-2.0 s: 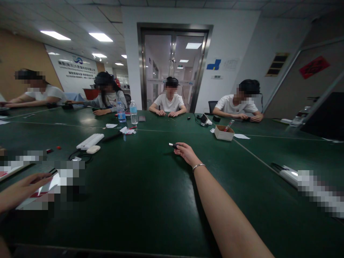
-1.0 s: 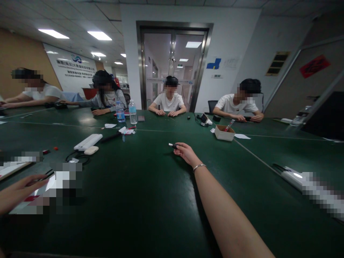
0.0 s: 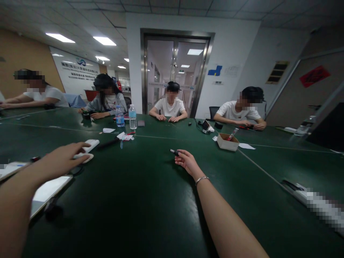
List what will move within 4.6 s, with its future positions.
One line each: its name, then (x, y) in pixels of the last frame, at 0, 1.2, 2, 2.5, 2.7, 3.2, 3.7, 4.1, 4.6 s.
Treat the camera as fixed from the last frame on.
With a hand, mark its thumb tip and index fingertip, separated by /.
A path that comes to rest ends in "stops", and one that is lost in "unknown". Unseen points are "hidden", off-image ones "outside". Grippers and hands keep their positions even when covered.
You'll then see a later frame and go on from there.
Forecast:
left hand: (89, 153)/(89, 147) (170, 153)/(170, 151) (172, 155)/(172, 152) (170, 152)/(169, 150) stops

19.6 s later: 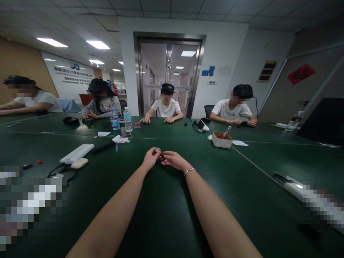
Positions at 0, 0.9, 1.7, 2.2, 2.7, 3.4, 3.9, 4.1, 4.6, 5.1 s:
left hand: (161, 152)/(160, 151) (162, 154)/(160, 151) (163, 155)/(162, 154) (162, 153)/(161, 155) (162, 152)/(161, 156) (163, 153)/(163, 156) (162, 152)/(162, 158) (162, 151)/(161, 158) (163, 154)/(163, 155) (162, 153)/(162, 153)
right hand: (162, 157)/(160, 154) (167, 154)/(167, 151) (166, 155)/(166, 151) (166, 155)/(166, 152) (166, 157)/(166, 152) (166, 152)/(166, 153) (166, 156)/(166, 151) (166, 156)/(166, 151) (167, 152)/(167, 152) (166, 152)/(167, 152)

